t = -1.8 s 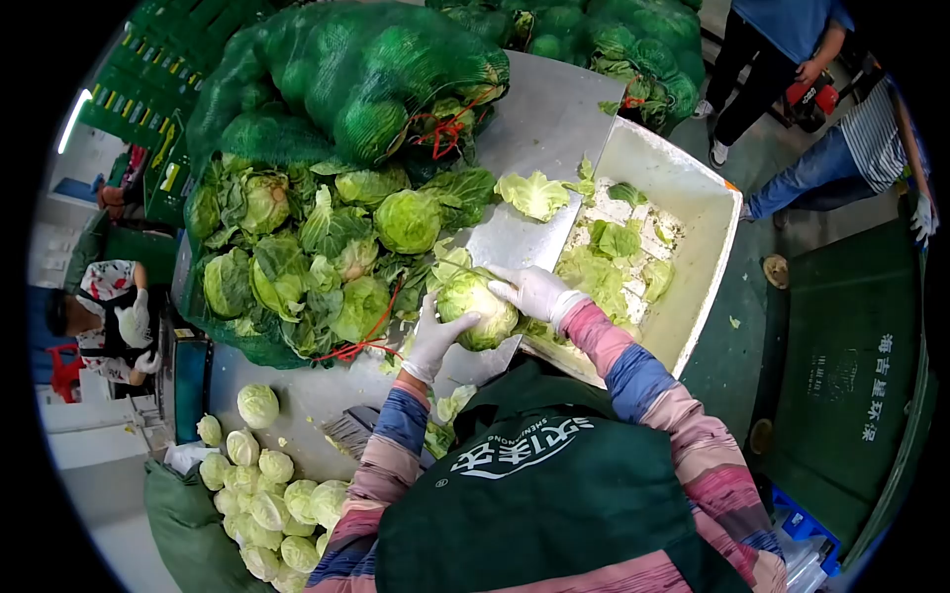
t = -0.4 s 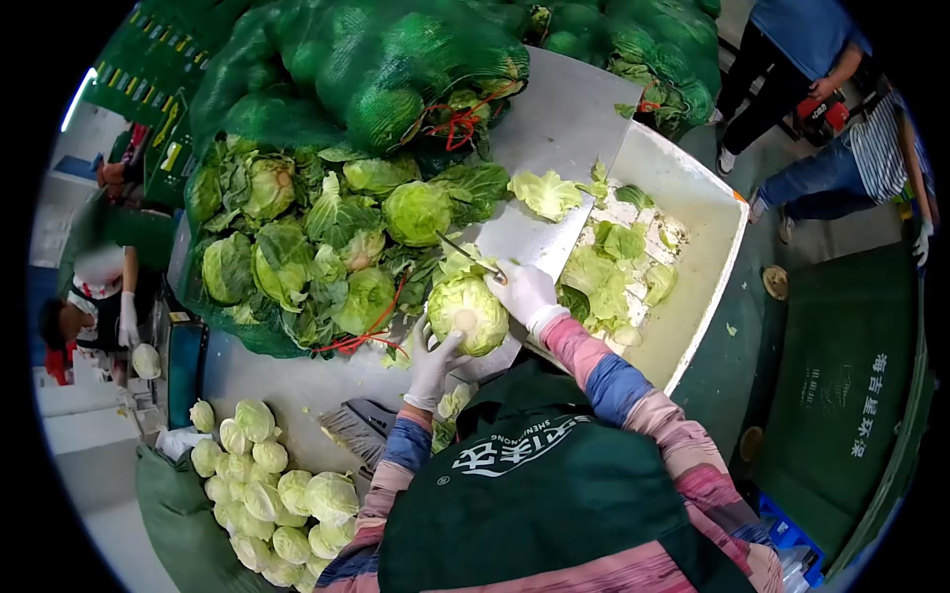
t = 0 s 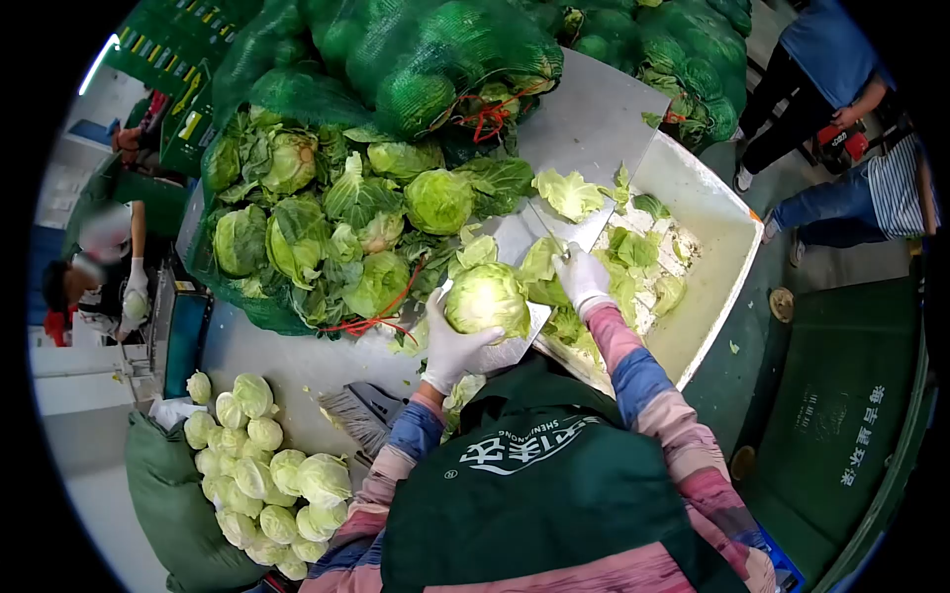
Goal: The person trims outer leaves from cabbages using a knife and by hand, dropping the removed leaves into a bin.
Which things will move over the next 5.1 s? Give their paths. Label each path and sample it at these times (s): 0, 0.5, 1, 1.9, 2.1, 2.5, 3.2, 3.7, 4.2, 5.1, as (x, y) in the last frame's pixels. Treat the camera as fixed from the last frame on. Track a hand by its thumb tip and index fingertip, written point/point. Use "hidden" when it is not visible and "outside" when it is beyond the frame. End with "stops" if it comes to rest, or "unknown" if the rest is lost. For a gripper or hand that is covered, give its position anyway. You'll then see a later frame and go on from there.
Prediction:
knife: (555, 240) (493, 274) (491, 246) (518, 247) (513, 260) (496, 280) hidden hidden hidden (510, 268)
pale green cabbage: (487, 302) (494, 290) (490, 304) (487, 301) (483, 304) (490, 297) (484, 296) (481, 300) (462, 323) (493, 326)
left hand: (495, 327)/(444, 290) (510, 315)/(461, 274) (499, 335)/(459, 289) (492, 325)/(452, 282) (474, 330)/(437, 283) (504, 321)/(466, 278) (497, 318)/(450, 280) (491, 321)/(449, 280) (477, 328)/(448, 320) (501, 363)/(454, 311)
right hand: (549, 256)/(563, 250) (513, 292)/(524, 263) (500, 267)/(518, 253) (513, 264)/(530, 263) (521, 276)/(530, 273) (503, 295)/(514, 262) (493, 286)/(517, 271) (484, 277)/(511, 267) (500, 309)/(510, 290) (523, 285)/(543, 270)

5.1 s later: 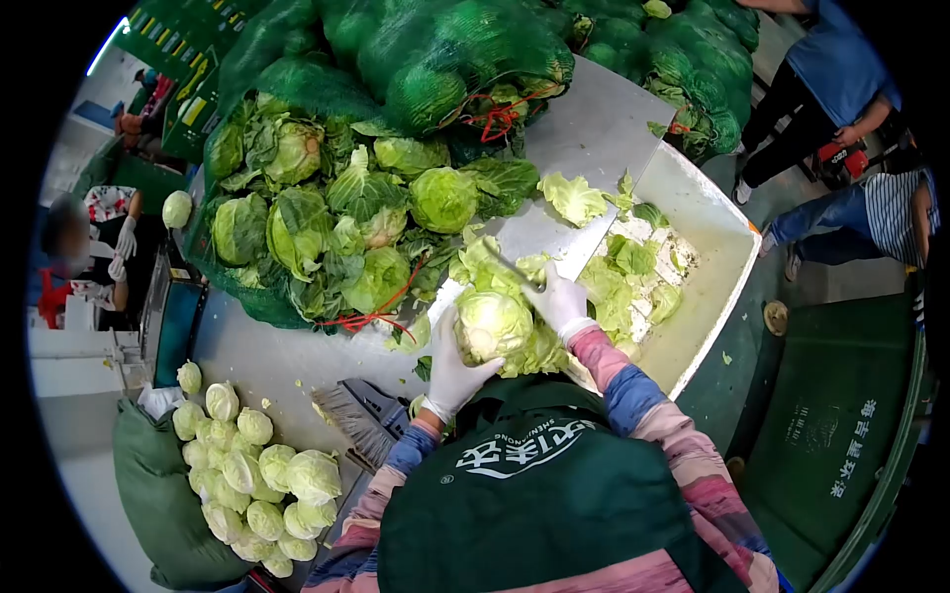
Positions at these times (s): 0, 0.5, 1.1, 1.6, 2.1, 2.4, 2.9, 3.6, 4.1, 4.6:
knife: (512, 268) (533, 264) (562, 259) (641, 251) (441, 326) (552, 257) (538, 286) (684, 210) (536, 320) hidden
pale green cabbage: (494, 326) (525, 304) (519, 301) (429, 298) (447, 290) (449, 307) (448, 300) (424, 299) (291, 369) (261, 426)
left hand: (501, 363)/(455, 309) (542, 339)/(492, 280) (524, 336)/(483, 272) (439, 318)/(436, 288) (427, 308)/(446, 280) (405, 309)/(459, 288) (399, 310)/(453, 283) (379, 311)/(437, 282) (279, 378)/(291, 356) (271, 258)/(248, 254)
right hand: (524, 286)/(545, 272) (541, 288)/(585, 250) (543, 299)/(551, 283) (639, 281)/(669, 259) (479, 334)/(462, 278) (521, 302)/(519, 250) (516, 302)/(522, 293) (657, 263)/(663, 263) (552, 343)/(563, 333) (662, 279)/(665, 262)

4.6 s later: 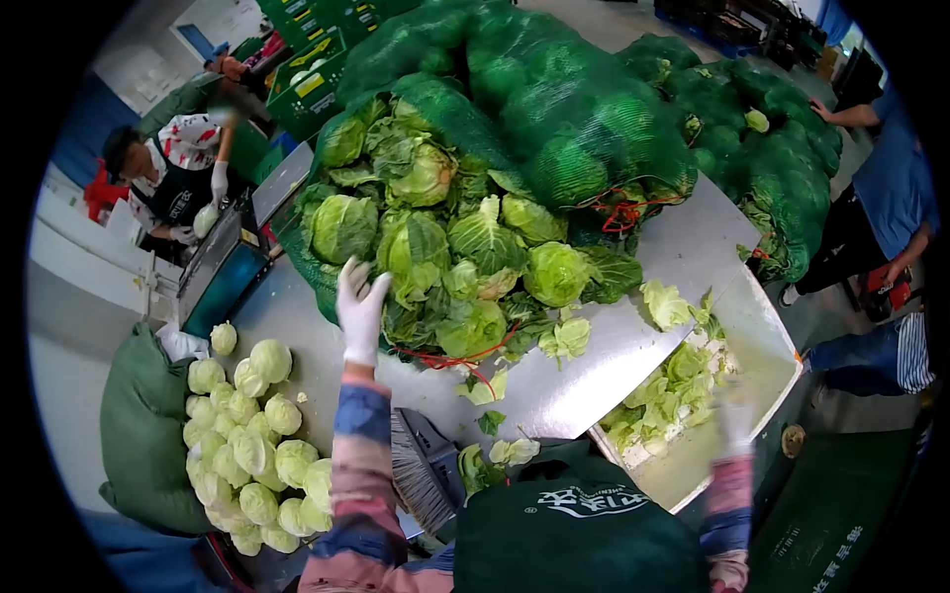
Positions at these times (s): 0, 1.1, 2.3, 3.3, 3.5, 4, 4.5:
knife: hidden (659, 371) hidden hidden (638, 358) (620, 378) hidden
leafy green cabbage: (413, 255) (616, 377) (606, 391) (602, 388) (600, 388) (582, 386) (604, 383)
left hand: (385, 276)/(356, 260) (627, 397)/(614, 354) (607, 421)/(588, 367) (604, 388)/(578, 372) (597, 391)/(577, 371) (588, 401)/(556, 379) (611, 414)/(581, 354)
right hand: (720, 394)/(725, 380) (647, 394)/(660, 379) (623, 412)/(630, 409) (636, 397)/(646, 376) (644, 383)/(646, 372) (613, 384)/(618, 376) (628, 399)/(642, 371)

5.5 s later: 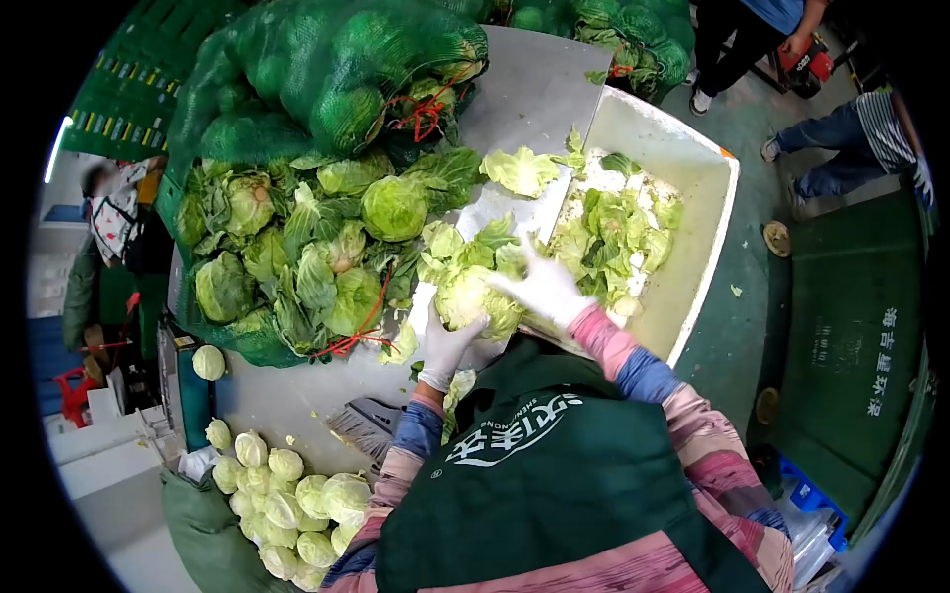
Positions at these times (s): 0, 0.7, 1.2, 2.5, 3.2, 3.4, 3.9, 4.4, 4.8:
knife: hidden hidden (476, 292) (469, 268) (533, 233) (514, 242) (477, 264) (465, 249) (455, 253)
leafy green cabbage: (477, 301) (474, 304) (474, 301) (469, 282) (472, 303) (466, 303) (481, 278) (468, 289) (469, 293)
left hand: (485, 319)/(448, 289) (471, 322)/(447, 291) (460, 315)/(440, 274) (491, 298)/(443, 264) (481, 330)/(437, 286) (469, 334)/(431, 286) (503, 301)/(448, 260) (481, 317)/(435, 265) (489, 319)/(430, 275)
right hand: (492, 276)/(520, 236) (545, 271)/(553, 272) (497, 300)/(482, 258) (483, 285)/(494, 250) (521, 241)/(536, 241) (519, 255)/(534, 229) (494, 281)/(502, 245) (475, 274)/(503, 255) (455, 287)/(497, 263)

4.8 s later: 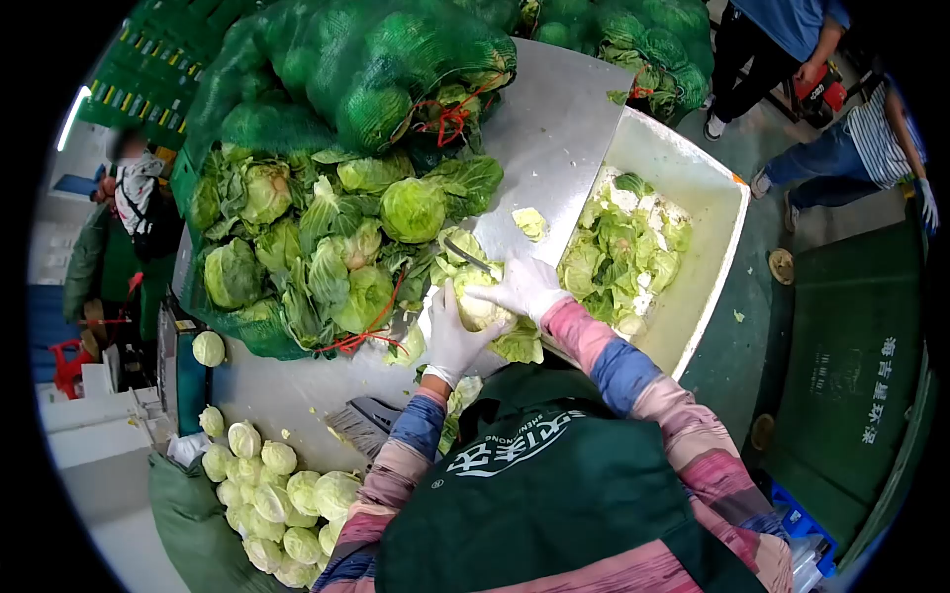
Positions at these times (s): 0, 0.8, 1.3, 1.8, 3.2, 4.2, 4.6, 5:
knife: (472, 259) (497, 266) (512, 270) (503, 278) (493, 274) (501, 314) (505, 330) (514, 341)
leafy green cabbage: (482, 299) (482, 309) (500, 287) (502, 280) (482, 323) (384, 333) (250, 400) (203, 396)
left hand: (501, 326)/(445, 279) (478, 311)/(474, 311) (525, 305)/(474, 279) (530, 298)/(481, 274) (492, 348)/(457, 297) (348, 345)/(377, 316) (295, 327)/(319, 309) (440, 221)/(385, 179)
right hand: (470, 292)/(512, 272) (495, 307)/(505, 271) (525, 288)/(535, 250) (521, 290)/(521, 255) (484, 303)/(505, 289) (517, 338)/(518, 328) (519, 364)/(523, 337) (526, 368)/(526, 346)

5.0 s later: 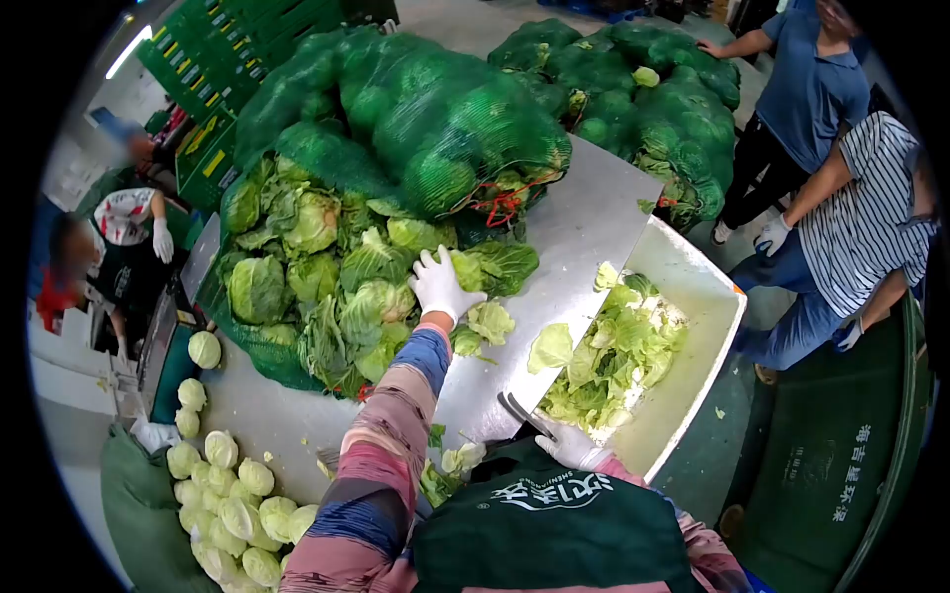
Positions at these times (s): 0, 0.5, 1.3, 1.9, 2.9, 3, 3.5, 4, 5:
knife: (525, 415) (607, 367) (549, 366) (512, 367) (559, 349) (563, 348) hidden hidden hidden
round green cabbage: (457, 273) (525, 356) (523, 369) (479, 385) (509, 371) stops
left hand: (479, 296)/(437, 245) (539, 389)/(507, 326) (537, 399)/(507, 336) (473, 374)/(488, 371) (518, 369)/(507, 360) (511, 374)/(503, 364) (515, 377)/(503, 363) (504, 381)/(492, 365) (515, 387)/(495, 365)
right hand: (534, 440)/(535, 421) (602, 375)/(603, 362) (558, 383)/(563, 384) (510, 383)/(507, 361) (535, 375)/(552, 347) (565, 361)/(568, 351) (531, 361)/(540, 333) (567, 343)/(586, 320) (576, 342)/(585, 330)

